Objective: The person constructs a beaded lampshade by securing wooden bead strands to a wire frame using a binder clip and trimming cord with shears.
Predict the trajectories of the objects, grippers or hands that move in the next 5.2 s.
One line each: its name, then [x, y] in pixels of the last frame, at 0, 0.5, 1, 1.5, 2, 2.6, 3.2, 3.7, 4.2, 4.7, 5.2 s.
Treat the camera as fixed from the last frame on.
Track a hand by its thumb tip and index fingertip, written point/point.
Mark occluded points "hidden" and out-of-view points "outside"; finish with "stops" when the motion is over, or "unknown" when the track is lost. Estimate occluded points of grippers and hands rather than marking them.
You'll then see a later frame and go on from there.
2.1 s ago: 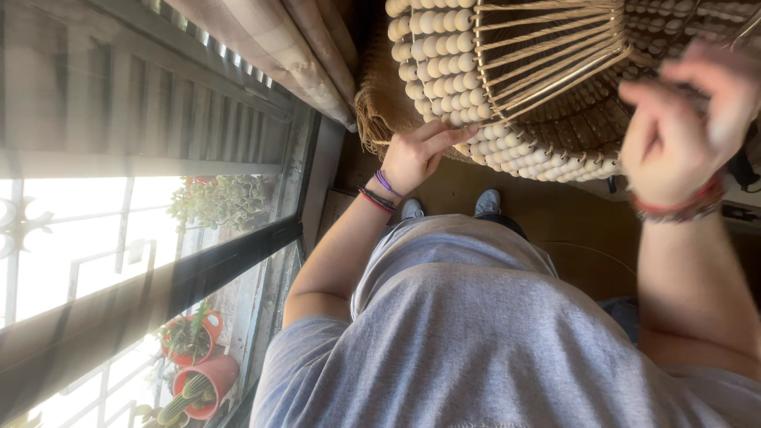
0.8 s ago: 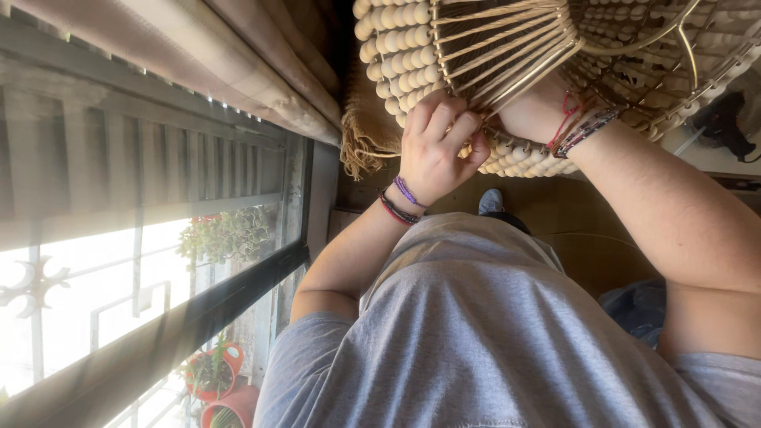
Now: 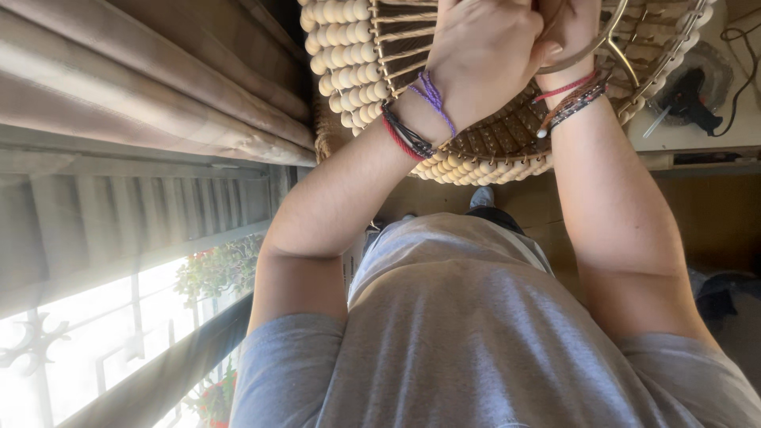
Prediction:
wooden beaded lampshade: [505, 65] [510, 79] [514, 73] [508, 78] [512, 88] [509, 95] [494, 129] [481, 117] [462, 117] [471, 102] [488, 73]
tan cord: [458, 137] [556, 71] [547, 92] [501, 172] [551, 215] [547, 161] [527, 205] [444, 215] [431, 240] [433, 154] [438, 141]
left hand: [557, 44]/[517, 53] [566, 52]/[520, 71] [542, 149]/[527, 135] [441, 234]/[434, 234] [447, 225]/[455, 234] [463, 200]/[456, 199] [410, 205]/[420, 188] [408, 192]/[415, 179] [401, 190]/[417, 179] [412, 180]/[428, 154] [434, 173]/[438, 168]
right hand: [500, 85]/[513, 71] [561, 96]/[565, 83] [540, 58]/[568, 65] [518, 72]/[561, 66] [664, 136]/[629, 154] [520, 215]/[495, 172] [512, 237]/[499, 214] [488, 205]/[485, 200] [452, 150]/[455, 146] [460, 136]/[467, 141] [440, 112]/[427, 102]

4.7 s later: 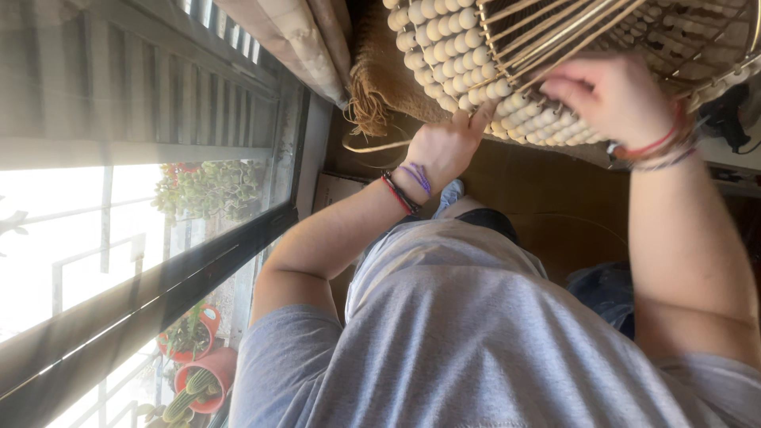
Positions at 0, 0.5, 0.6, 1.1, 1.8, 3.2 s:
wooden beaded lampshade: [577, 42] [629, 1] outside outside outside [597, 48]
tan cord: [499, 101] [517, 84] [510, 94] [474, 143] [557, 82] [598, 203]
left hand: [461, 129]/[490, 102] [505, 119]/[509, 114] [630, 40]/[625, 18] outside outside [487, 135]/[509, 100]
right hand: [544, 82]/[547, 91] [528, 51]/[518, 36] [525, 36]/[517, 22] outside [697, 26]/outside [682, 21]/[706, 11]

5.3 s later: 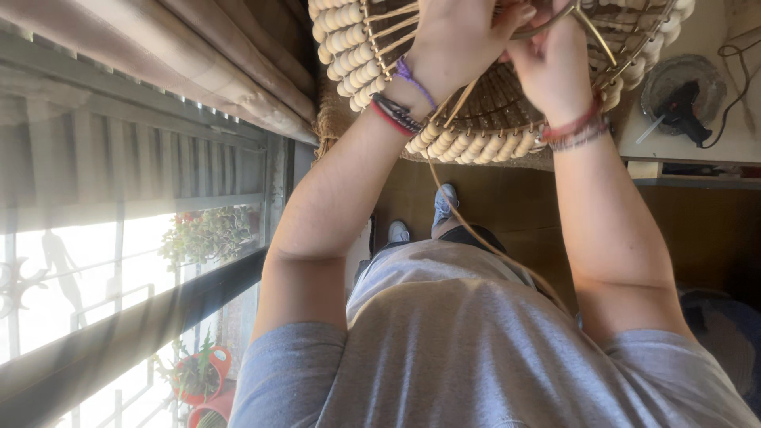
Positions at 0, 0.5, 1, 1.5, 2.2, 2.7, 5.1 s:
wooden beaded lampshade: [505, 42] outside [496, 14] [490, 45] [502, 26] [506, 1] [484, 60]
tan cord: [458, 214] [474, 102] [503, 149] [432, 258] [457, 289] [445, 182] [469, 120]
right hand: [511, 29]/[518, 32] [535, 24]/[508, 78] [528, 17]/[508, 64] [530, 10]/[513, 59] [467, 116]/[447, 108] [504, 40]/[509, 52] [513, 51]/[508, 56]

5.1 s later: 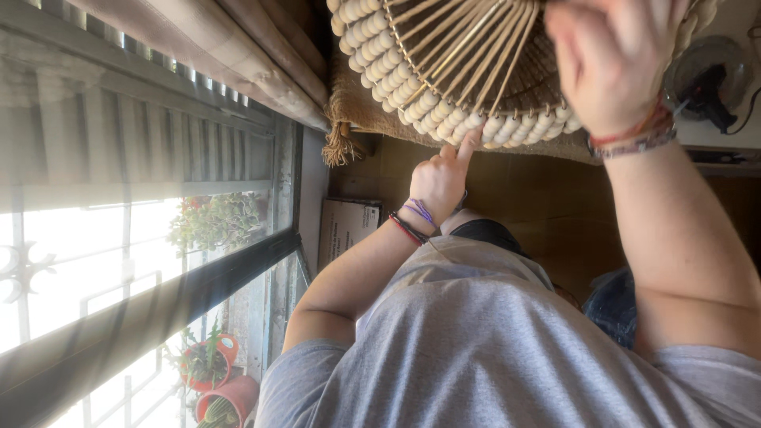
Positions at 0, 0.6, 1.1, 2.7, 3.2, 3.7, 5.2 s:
wooden beaded lampshade: [517, 42] [527, 18] outside [522, 7] [505, 50] [506, 43] outside
tan cord: [493, 107] [490, 107] [492, 112] [495, 57] [464, 89] [466, 96] [519, 68]
left hand: [449, 166]/[478, 128] [468, 158]/[472, 144] outside/[518, 17] [445, 101]/[463, 114] [434, 154]/[440, 127] [419, 148]/[447, 113] [491, 93]/[479, 95]
right hand: [558, 31]/[550, 36] [490, 94]/[474, 87] outside [508, 5]/outside unknown

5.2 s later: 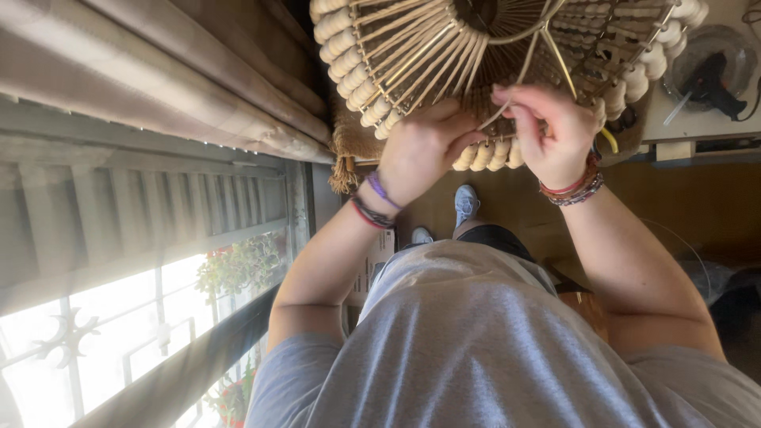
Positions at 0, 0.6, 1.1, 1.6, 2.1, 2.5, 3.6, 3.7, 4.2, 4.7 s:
wooden beaded lampshade: [505, 42] [533, 36] outside outside outside outside [571, 28] [568, 29] [608, 32] [582, 40]
tan cord: [505, 105] [543, 40] outside [580, 37] [612, 26] [614, 18] [590, 31] [589, 32] [555, 49] [613, 54]
black-handled shears: hidden hidden [634, 106] [634, 106] [603, 96] [596, 104] [658, 87] [641, 80] [633, 71] [635, 89]
left hand: [482, 130]/[471, 132] [568, 35]/[555, 34] outside [592, 44]/[576, 48] [620, 24]/[600, 40] [627, 23]/[601, 33] [618, 26]/[575, 28] [614, 26]/[574, 28] [580, 22]/outside [572, 101]/[627, 73]
right hand: [514, 98]/[505, 88] [554, 89]/[565, 77] [582, 95]/[567, 79] [623, 132]/[613, 111] [601, 126]/[601, 101] [603, 112]/[607, 97] [676, 137]/[675, 80] [661, 123]/[659, 73] [654, 101]/[652, 60] [654, 120]/[656, 79]

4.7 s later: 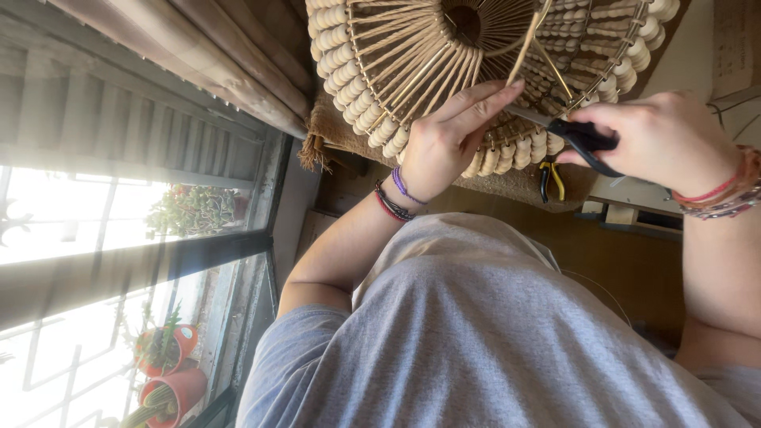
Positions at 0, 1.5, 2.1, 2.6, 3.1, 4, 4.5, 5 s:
wooden beaded lampshade: [487, 53] [497, 40] [504, 21] [517, 1] outside outside outside [493, 14]
tan cord: [514, 74] [517, 77] [481, 85] [477, 87] [492, 82] [486, 84] [480, 71] hidden
black-handled shears: [559, 127] [590, 117] [673, 64] [587, 145] [575, 151] [582, 160] stops
left hand: [484, 113]/[515, 90] [497, 123]/[527, 101] [515, 126]/[556, 108] [525, 141]/[539, 138] [543, 136]/[551, 141] [513, 122]/[531, 125] [511, 118]/[524, 119] [500, 81]/[516, 65]
right hand: [566, 158]/[576, 121] [581, 146]/[606, 132] [593, 85]/[622, 75] [565, 158]/[582, 153] [571, 167]/[593, 161] [677, 32]/[671, 26] unknown

